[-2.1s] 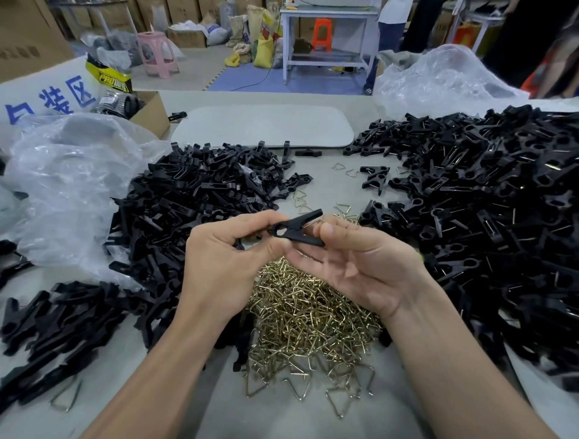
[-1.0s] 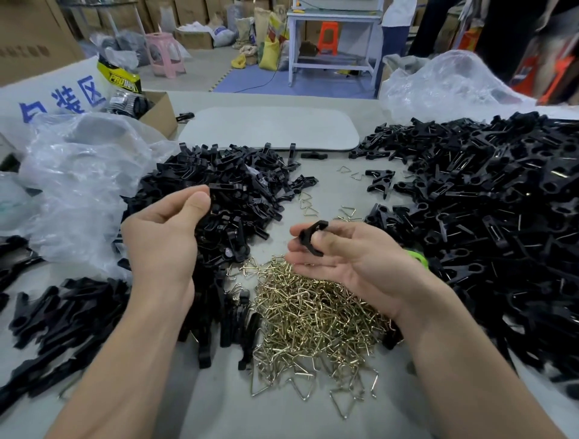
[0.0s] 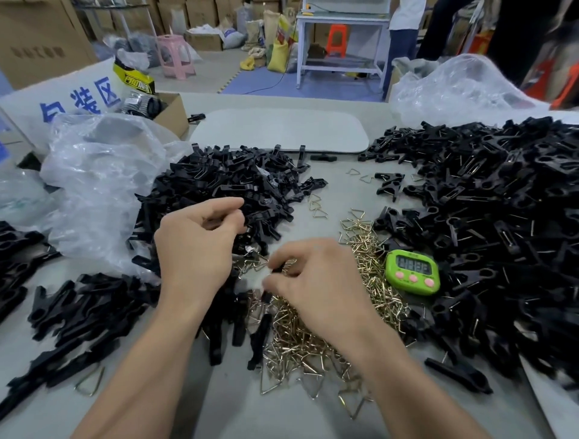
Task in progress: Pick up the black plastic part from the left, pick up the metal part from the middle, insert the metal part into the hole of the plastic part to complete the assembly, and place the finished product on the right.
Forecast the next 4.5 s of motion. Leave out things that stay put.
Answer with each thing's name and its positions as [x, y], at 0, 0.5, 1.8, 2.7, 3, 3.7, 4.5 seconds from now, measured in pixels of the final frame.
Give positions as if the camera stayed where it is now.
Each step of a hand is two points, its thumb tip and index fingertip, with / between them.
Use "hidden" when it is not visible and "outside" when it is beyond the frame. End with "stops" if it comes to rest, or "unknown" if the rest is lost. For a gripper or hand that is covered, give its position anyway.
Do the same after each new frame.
black plastic clip: hidden [307, 247] [299, 231] [308, 229] [271, 207] [285, 215] [292, 221]
left hand: [240, 212]/[245, 199] [290, 259]/[309, 236] [300, 247]/[295, 236] [297, 248]/[301, 222] [268, 219]/[264, 197] [279, 231]/[278, 210] [285, 233]/[286, 214]
right hand: [260, 278]/[265, 265] [299, 258]/[308, 210] [297, 248]/[297, 232] [329, 216]/[322, 236] [322, 248]/[318, 250] [345, 252]/[336, 253] [348, 232]/[352, 221]

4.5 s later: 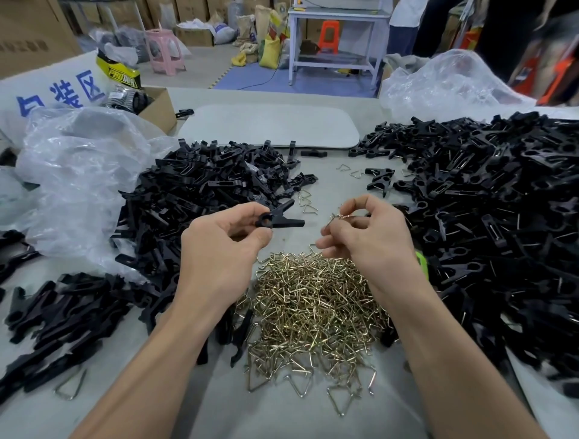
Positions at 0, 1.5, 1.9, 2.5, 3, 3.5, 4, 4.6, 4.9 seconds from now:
black plastic clip: [279, 217] [295, 230] [292, 227] [296, 226] [295, 223] [294, 230] [301, 224] [439, 135] hidden
brass wire spring: [336, 220] [316, 233] [311, 229] [313, 229] [307, 227] [306, 235] hidden hidden hidden
left hand: [272, 229]/[273, 209] [282, 241]/[289, 214] [280, 238]/[285, 211] [282, 239]/[287, 212] [278, 235]/[287, 206] [293, 243]/[294, 214] [281, 233]/[282, 195] [218, 223]/[227, 197] [257, 246]/[258, 201]
right hand: [336, 227]/[339, 217] [320, 234]/[308, 211] [319, 231]/[310, 204] [318, 232]/[316, 209] [302, 222]/[273, 225] [299, 223]/[277, 231] [303, 228]/[283, 228] [492, 157]/[391, 141] [281, 237]/[274, 205]

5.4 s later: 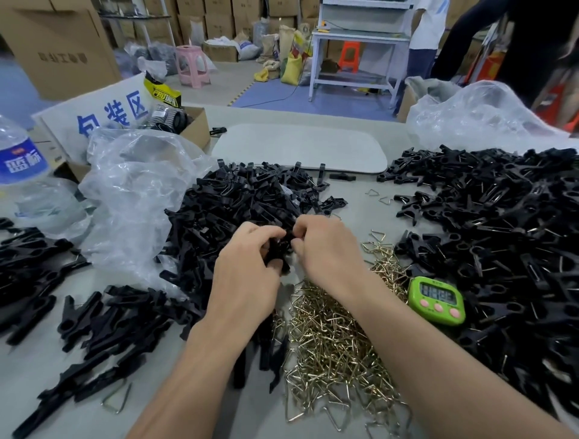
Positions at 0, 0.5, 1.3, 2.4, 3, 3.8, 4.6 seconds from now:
black plastic clip: hidden [300, 238] [326, 255] [332, 274] [334, 275] [345, 271] [313, 240]
black plastic clip half: hidden [329, 253] [358, 250] [346, 275] [346, 278] hidden hidden
left hand: [275, 261]/[285, 235] [312, 248]/[315, 239] [333, 264]/[328, 253] [330, 280]/[340, 275] [329, 280]/[339, 275] [335, 279]/[361, 253] [300, 244]/[305, 225]
right hand: [300, 239]/[297, 241] [346, 268]/[334, 259] [356, 258]/[354, 247] [341, 279]/[338, 272] [340, 281]/[332, 276] [342, 285]/[339, 280] [358, 275]/[341, 265]

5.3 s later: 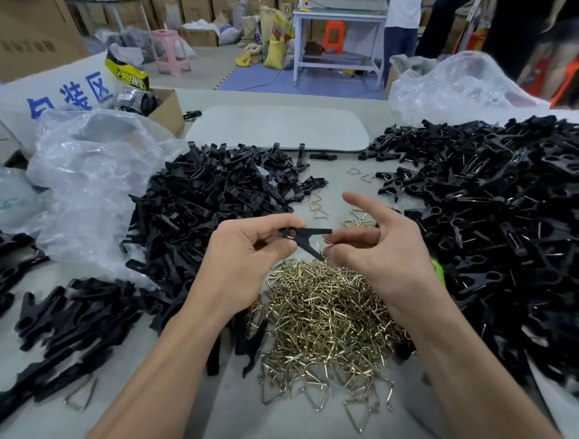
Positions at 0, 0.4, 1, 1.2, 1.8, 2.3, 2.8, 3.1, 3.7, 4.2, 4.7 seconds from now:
black plastic clip: [306, 239] [311, 252] [313, 260] [313, 260] [312, 233] [324, 244] [326, 245] hidden hidden hidden hidden
brass wire spring: [325, 244] [324, 262] [327, 271] [327, 271] [324, 231] [334, 240] hidden hidden hidden hidden hidden
black plastic clip: hidden hidden hidden hidden hidden hidden hidden hidden hidden [300, 239] [347, 241]
left hand: [293, 244]/[304, 223] [297, 251]/[315, 230] [299, 267]/[318, 244] [301, 266]/[320, 242] [305, 243]/[312, 219] [316, 258]/[320, 228] [232, 210]/[237, 195] [250, 252]/[255, 226] [211, 231]/[215, 211] [285, 244]/[298, 216] [338, 249]/[340, 224]
right hand: [325, 258]/[345, 190] [325, 276]/[349, 188] [333, 287]/[341, 195] [332, 284]/[338, 196] [329, 220]/[299, 232] [335, 232]/[302, 238] [334, 234]/[317, 231] [390, 219]/[322, 216] [262, 243]/[257, 234] [307, 247]/[298, 235] [351, 253]/[343, 239]

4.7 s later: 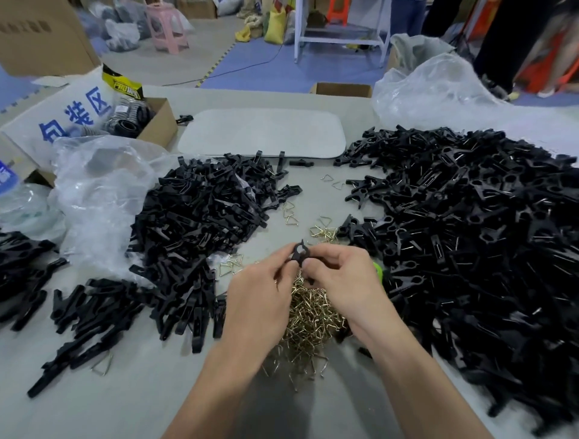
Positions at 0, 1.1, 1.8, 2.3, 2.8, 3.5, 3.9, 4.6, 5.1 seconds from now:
black plastic clip: [299, 253] [262, 270] [243, 253] [234, 252] [232, 257] [268, 237] [271, 239] [275, 241] [278, 241]
brass wire spring: hidden hidden hidden hidden [282, 248] [292, 242] [300, 245] [298, 239] [292, 242]
left hand: [292, 260]/[295, 239] [257, 288]/[266, 277] [234, 254]/[235, 240] [231, 256]/[225, 247] [227, 259]/[226, 248] [261, 239]/[268, 228] [261, 242]/[267, 228] [268, 245]/[275, 232] [268, 244]/[273, 227]
right hand: [304, 262]/[293, 254] [269, 269]/[260, 272] [289, 249]/[283, 250] [280, 261]/[273, 266] [287, 240]/[279, 246] [298, 248]/[286, 237] [301, 243]/[297, 245] [299, 241]/[299, 244] [294, 243]/[295, 249]

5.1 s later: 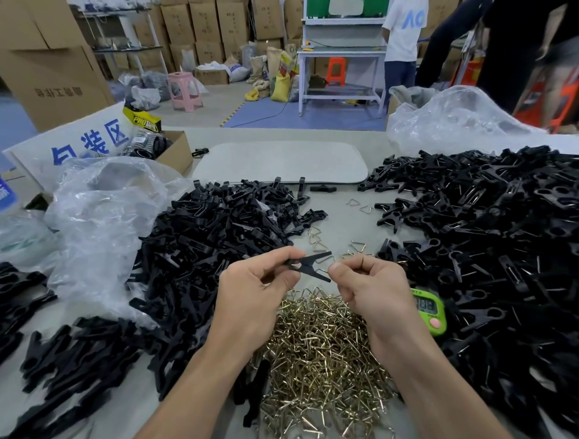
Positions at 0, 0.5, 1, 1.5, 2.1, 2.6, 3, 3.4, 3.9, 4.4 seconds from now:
black plastic clip: [309, 265] [310, 263] [311, 263] [316, 269] [320, 272] [325, 278] [334, 265] [426, 202] hidden hidden
brass wire spring: [326, 266] [328, 263] [328, 263] [331, 268] [334, 273] [338, 277] hidden hidden hidden hidden
left hand: [296, 270]/[304, 247] [300, 272]/[305, 248] [300, 274]/[304, 248] [305, 276]/[310, 250] [307, 281]/[317, 254] [311, 279]/[319, 251] [278, 263]/[288, 238] [239, 257]/[242, 229] [253, 267]/[258, 262] [245, 243]/[231, 223]
right hand: [328, 268]/[332, 275] [328, 266]/[334, 275] [328, 265]/[333, 272] [334, 275]/[341, 279] [328, 287]/[339, 279] [331, 286]/[301, 263] [332, 276]/[320, 260] [433, 209]/[407, 208] [301, 270]/[292, 234] [270, 248]/[276, 249]

